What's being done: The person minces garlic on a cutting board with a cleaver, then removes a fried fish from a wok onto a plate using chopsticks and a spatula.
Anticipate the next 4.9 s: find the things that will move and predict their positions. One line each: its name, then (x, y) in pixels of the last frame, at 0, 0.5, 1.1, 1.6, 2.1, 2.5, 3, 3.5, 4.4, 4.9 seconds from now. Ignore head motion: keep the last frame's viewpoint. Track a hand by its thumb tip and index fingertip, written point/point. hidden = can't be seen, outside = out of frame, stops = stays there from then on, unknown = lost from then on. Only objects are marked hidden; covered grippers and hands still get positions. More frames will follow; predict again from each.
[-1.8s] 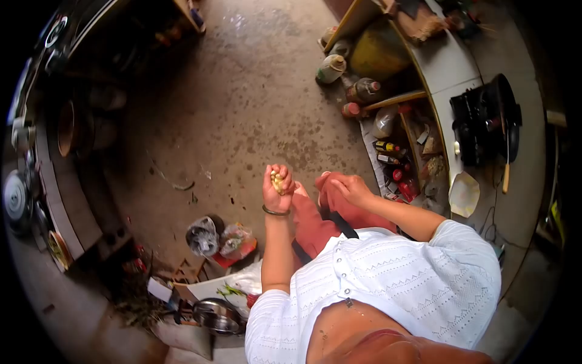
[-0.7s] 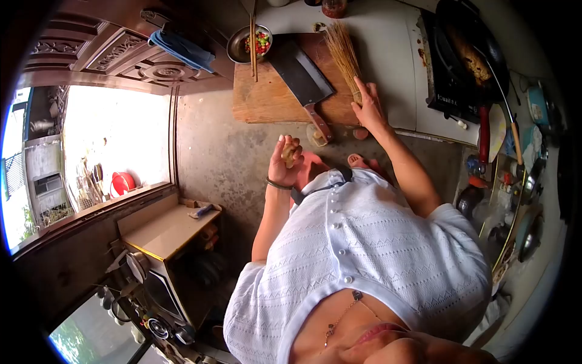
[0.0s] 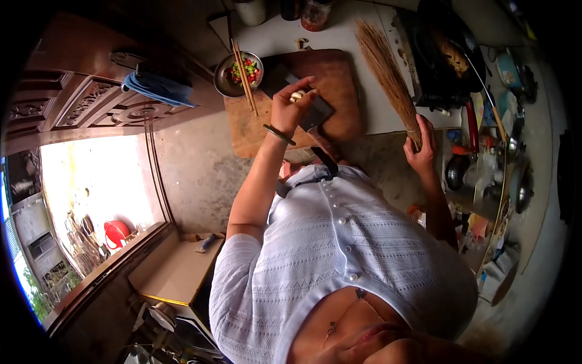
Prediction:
peeled garlic cloves: (297, 96) (315, 91) (261, 159) (231, 200) (278, 145) (318, 103) (313, 104) (315, 105) (312, 110) (322, 109)
cleaver with wooden handle: (307, 107) (307, 107) (307, 107) (300, 101) (372, 101) (360, 106) (339, 105) (344, 101) (352, 106) (350, 107)
bamboo pot brush: (391, 82) (400, 90) (378, 71) (387, 80) stops
left hand: (316, 94)/(316, 83) (332, 90)/(330, 90) (209, 245)/(207, 241) (237, 188)/(237, 187) (324, 101)/(321, 97) (327, 108)/(313, 92) (314, 123)/(307, 107) (320, 113)/(322, 99) (298, 95)/(297, 88) (320, 110)/(318, 98)
right hand: (412, 138)/(419, 115) (419, 144)/(426, 122) (391, 105)/(394, 88) (321, 150)/(312, 122) (381, 145)/(384, 141) (377, 144)/(380, 142) (363, 137)/(371, 138) (364, 141)/(370, 141) (371, 144)/(378, 146) (371, 148)/(374, 146)

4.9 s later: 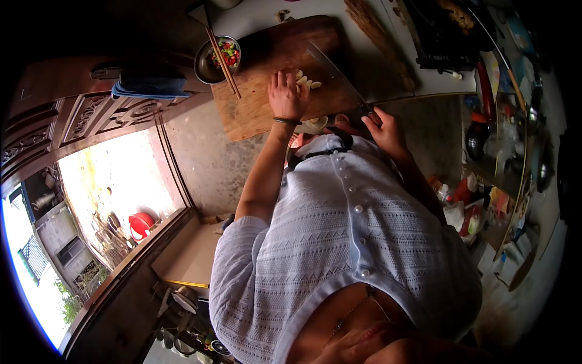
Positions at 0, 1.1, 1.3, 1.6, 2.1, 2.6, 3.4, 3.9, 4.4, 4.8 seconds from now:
cleaver with wooden handle: (337, 76) (322, 81) (320, 82) (318, 82) (319, 87) (320, 82) (314, 79) (312, 79) (312, 74) (306, 77)
left hand: (303, 83)/(298, 71) (317, 93)/(308, 82) (316, 92)/(308, 82) (317, 91)/(309, 82) (316, 92)/(308, 84) (316, 91)/(308, 82) (315, 92)/(307, 83) (313, 92)/(307, 84) (301, 88)/(298, 79) (306, 87)/(303, 81)
right hand: (364, 118)/(369, 116) (349, 117)/(354, 110) (350, 116)/(354, 106) (352, 110)/(355, 101) (355, 115)/(356, 108) (353, 107)/(356, 106) (345, 104)/(350, 103) (345, 104)/(348, 102) (345, 100)/(348, 99) (339, 99)/(343, 94)

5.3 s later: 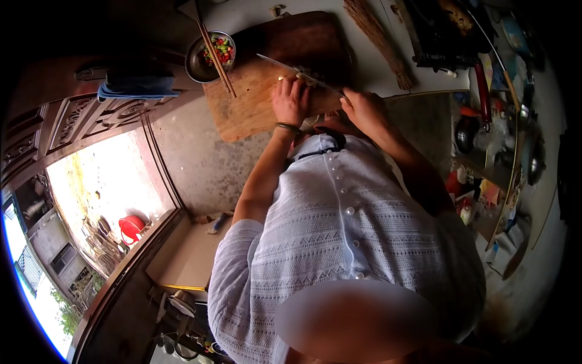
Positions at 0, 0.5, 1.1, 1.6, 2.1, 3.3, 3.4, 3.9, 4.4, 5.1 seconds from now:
peeled garlic cloves: (301, 77) (304, 78) (299, 83) (303, 81) (305, 80) (302, 83) (303, 83) (300, 86) (306, 88) (306, 89)
cleaver with wooden handle: (302, 74) (292, 71) (293, 71) (294, 78) (289, 79) (287, 77) (288, 75) (286, 74) (284, 75) (283, 78)
left hand: (307, 88)/(302, 83) (305, 94)/(296, 86) (295, 100)/(286, 88) (296, 91)/(293, 85) (295, 92)/(293, 87) (293, 99)/(289, 89) (295, 96)/(291, 87) (297, 96)/(294, 92) (299, 97)/(294, 91) (293, 97)/(290, 94)
right hand: (341, 99)/(345, 97) (335, 97)/(337, 92) (334, 98)/(339, 95) (333, 104)/(337, 100) (329, 102)/(331, 96) (326, 101)/(332, 99) (327, 101)/(333, 99) (322, 98)/(326, 96) (320, 99)/(325, 98) (322, 104)/(327, 102)

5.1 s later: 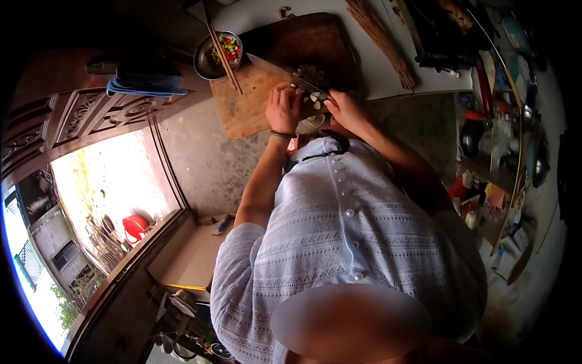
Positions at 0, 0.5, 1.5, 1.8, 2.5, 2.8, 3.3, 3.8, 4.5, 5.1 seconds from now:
cleaver with wooden handle: (288, 76) (287, 76) (291, 68) (297, 61) (322, 105) (310, 87) (310, 82) (311, 86) (307, 80) (307, 76)
left hand: (297, 94)/(295, 91) (297, 95)/(297, 93) (312, 110)/(308, 106) (308, 98)/(304, 96) (304, 119)/(288, 113) (293, 102)/(277, 104) (292, 99)/(279, 102) (293, 100)/(280, 103) (292, 96)/(279, 100) (290, 95)/(278, 99)
right hand: (326, 101)/(331, 100) (322, 100)/(329, 98) (331, 94)/(339, 93) (337, 87)/(346, 87) (352, 92)/(348, 86) (341, 74)/(338, 68) (337, 70)/(337, 63) (339, 72)/(339, 66) (335, 64)/(333, 61) (332, 59)/(332, 55)

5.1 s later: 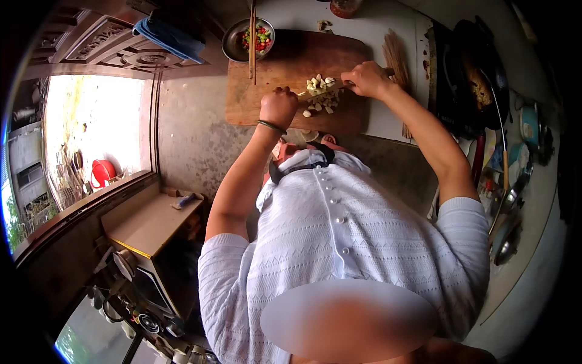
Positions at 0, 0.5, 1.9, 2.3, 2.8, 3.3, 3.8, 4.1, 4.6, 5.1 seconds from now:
cleaver with wooden handle: (321, 92) (319, 87) (323, 85) (326, 90) (326, 98) (325, 93) (322, 89) (324, 92) (317, 115) (319, 119)
left hand: (299, 103)/(287, 102) (295, 101)/(287, 102) (305, 99)/(289, 98) (305, 102)/(291, 100) (302, 105)/(291, 103) (306, 104)/(291, 101) (303, 102)/(289, 101) (305, 102)/(291, 100) (288, 119)/(278, 117) (291, 120)/(283, 116)
right hand: (350, 86)/(351, 82) (351, 80)/(349, 77) (353, 82)/(351, 77) (353, 87)/(353, 84) (353, 100)/(354, 95) (355, 93)/(353, 89) (355, 89)/(353, 86) (354, 90)/(354, 87) (345, 116)/(350, 112) (346, 117)/(349, 115)

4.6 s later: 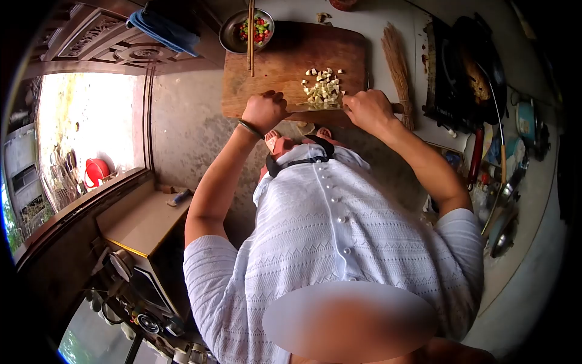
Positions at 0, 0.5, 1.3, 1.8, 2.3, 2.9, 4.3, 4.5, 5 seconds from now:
cleaver with wooden handle: (318, 108) (320, 112) (319, 110) (318, 109) (321, 98) (324, 100) (324, 88) (323, 95) (325, 93)
left hand: (288, 113)/(278, 110) (291, 114)/(283, 109) (291, 112)/(281, 108) (291, 110)/(282, 106) (295, 109)/(284, 104) (299, 108)/(288, 103) (302, 98)/(288, 95) stops
right hand: (347, 110)/(352, 106) (348, 111)/(350, 108) (348, 111)/(350, 108) (348, 108)/(351, 105) (349, 101)/(352, 97) (350, 106)/(353, 102) (353, 89)/(355, 85) (354, 102)/(356, 98) (352, 97)/(354, 92)

